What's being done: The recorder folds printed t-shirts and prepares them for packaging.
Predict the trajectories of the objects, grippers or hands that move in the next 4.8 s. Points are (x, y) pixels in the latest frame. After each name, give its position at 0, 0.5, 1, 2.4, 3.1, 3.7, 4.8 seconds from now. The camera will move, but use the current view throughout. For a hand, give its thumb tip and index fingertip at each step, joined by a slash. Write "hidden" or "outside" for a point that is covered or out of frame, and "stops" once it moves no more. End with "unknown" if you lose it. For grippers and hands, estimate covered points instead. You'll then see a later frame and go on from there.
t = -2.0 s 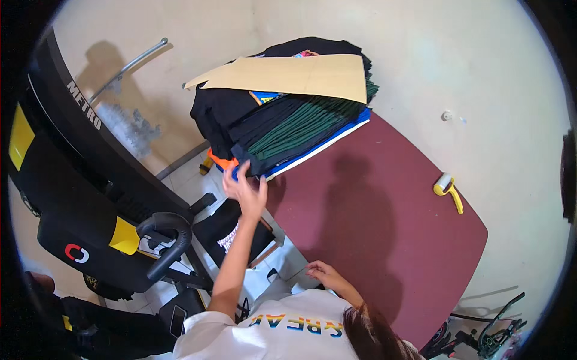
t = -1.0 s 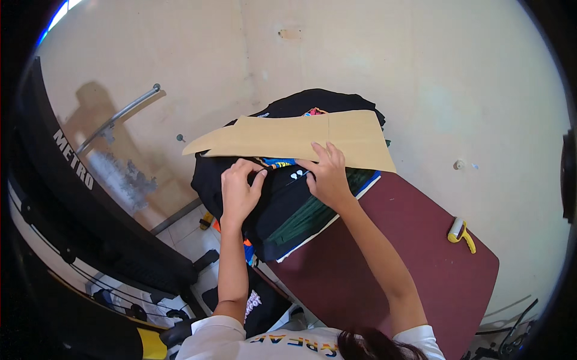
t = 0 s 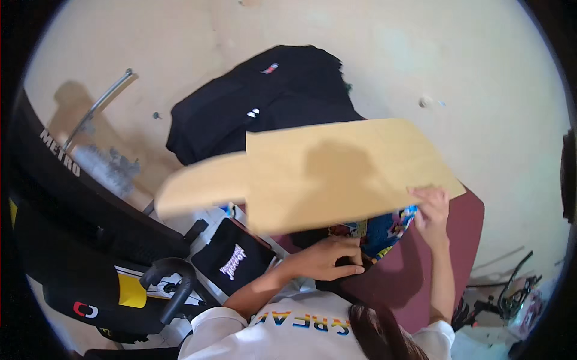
tan cardboard folding template: (311, 175) (390, 248) (365, 239) (264, 91) stops
black t-shirt with colorful square print: (374, 232) (388, 282) (391, 260) (364, 247) (369, 282) (373, 283) (446, 244)
left hand: (361, 272)/(357, 267) (373, 295)/(369, 284) (340, 243)/(339, 228) (342, 237)/(343, 220) (344, 238)/(346, 222) (336, 208)/(336, 205) (403, 343)/(402, 322)
right hand: (418, 207)/(418, 208) (437, 289)/(432, 284) (459, 210)/(455, 195) (349, 169)/(351, 156) (423, 296)/(435, 291) (439, 243)/(441, 237) (546, 155)/(543, 149)

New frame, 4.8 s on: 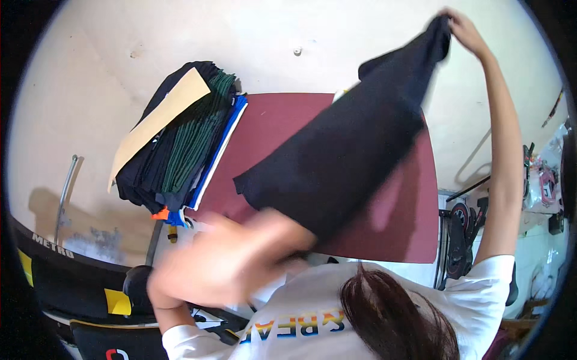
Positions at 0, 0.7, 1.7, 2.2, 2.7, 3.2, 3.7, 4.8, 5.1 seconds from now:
black t-shirt with colorful square print: (347, 157) (505, 217) (350, 178) (342, 182) (341, 185) stops
right hand: (444, 19)/(438, 17) (508, 81)/(504, 74) (300, 122)/(299, 115) (271, 124)/(267, 113) (344, 189)/(352, 172) (431, 243)/(441, 231) (430, 242)/(440, 231) (416, 215)/(425, 202) (409, 163)/(417, 153)

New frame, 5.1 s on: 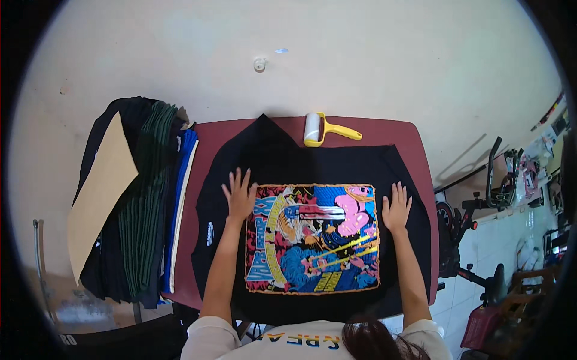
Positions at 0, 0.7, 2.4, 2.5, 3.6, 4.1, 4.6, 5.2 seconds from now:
black t-shirt with colorful square print: (311, 236) (313, 239) (316, 234) (315, 223) (315, 239) (310, 235) stops
yellow lint roller: (324, 130) (324, 130) (324, 130) (324, 130) (324, 130) (324, 130) (325, 130) (374, 142)
left hand: (255, 185)/(247, 170) (246, 136)/(237, 127) unknown
right hand: (386, 198)/(395, 184) (399, 188)/(406, 174) (398, 274)/(409, 259) unknown

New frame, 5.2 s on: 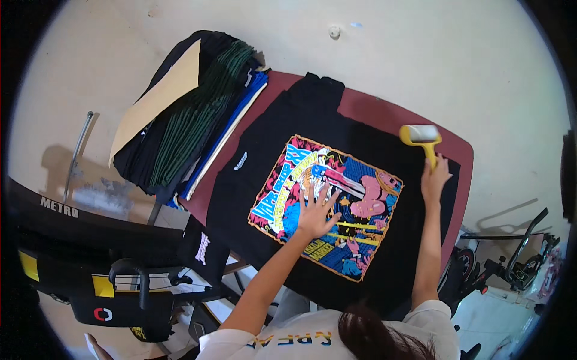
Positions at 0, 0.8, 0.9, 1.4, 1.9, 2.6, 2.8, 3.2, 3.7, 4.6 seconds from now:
yellow lint roller: (424, 141) (440, 161) (441, 160) (410, 256) (393, 304) (261, 185) (239, 169) (272, 206) (313, 252) (352, 282)
right hand: (427, 159)/(434, 156) (440, 176)/(450, 174) (441, 175)/(448, 174) (416, 272)/(416, 268) (407, 306)/(407, 307) (275, 184)/(286, 191) (252, 169)/(261, 176) (308, 216)/(313, 220) (352, 258)/(359, 265) (383, 289)/(385, 291)

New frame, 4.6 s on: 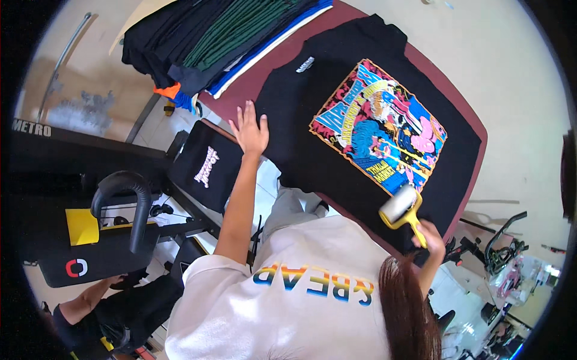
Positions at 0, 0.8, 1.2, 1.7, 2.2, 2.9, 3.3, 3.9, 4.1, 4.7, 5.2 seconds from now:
yellow lint roller: (405, 211) (282, 100) (363, 160) (383, 117) (361, 39) (387, 167) (419, 81) (373, 241) (398, 213) (460, 134) (420, 243)
left hand: (263, 116)/(250, 102) (256, 111)/(248, 101) (260, 105)/(254, 98) (280, 85)/(271, 70) (279, 86)/(271, 72) (353, 150)/(363, 126) (353, 148)/(360, 130) (351, 150)/(357, 127) (350, 148)/(356, 126) (344, 143)/(350, 123) (353, 160)/(358, 151)
right hand: (418, 225)/(414, 229) (305, 113)/(306, 110) (387, 191)/(387, 185) (398, 161)/(391, 164) (370, 65)/(365, 80) (374, 208)/(361, 214) (415, 103)/(404, 116) (355, 267)/(338, 271) (374, 235)/(356, 238) (445, 145)/(433, 153) (396, 261)/(387, 263)

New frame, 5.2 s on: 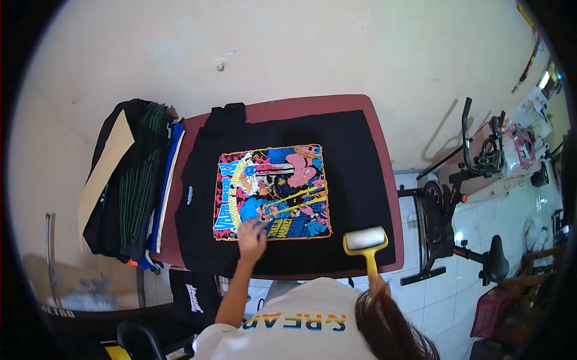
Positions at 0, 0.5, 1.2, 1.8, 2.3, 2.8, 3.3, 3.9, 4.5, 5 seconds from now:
black t-shirt with colorful square print: (272, 192) (272, 192) (272, 192) (272, 192) (272, 192) (276, 192) (263, 201) outside (239, 216) (272, 216)
yellow lint roller: (368, 247) (339, 122) (379, 226) (251, 106) (273, 105) stops
left hand: (266, 232)/(264, 224) (291, 273)/(288, 268) (274, 255)/(272, 253) (195, 273)/(190, 270) (190, 271)/(189, 274) (209, 266)/(208, 264) (165, 243)/(167, 238) (76, 294)/(85, 285) (113, 156)/(128, 159) (217, 224)/(213, 227)
right hand: (372, 271)/(372, 277) (344, 130)/(345, 151) (410, 235)/(409, 249) (280, 111)/(285, 124) (311, 112)/(314, 110) (380, 242)/(402, 250) (390, 245)/(389, 244) (508, 341)/(520, 322) (419, 146)/(408, 149) (351, 219)/(360, 227)

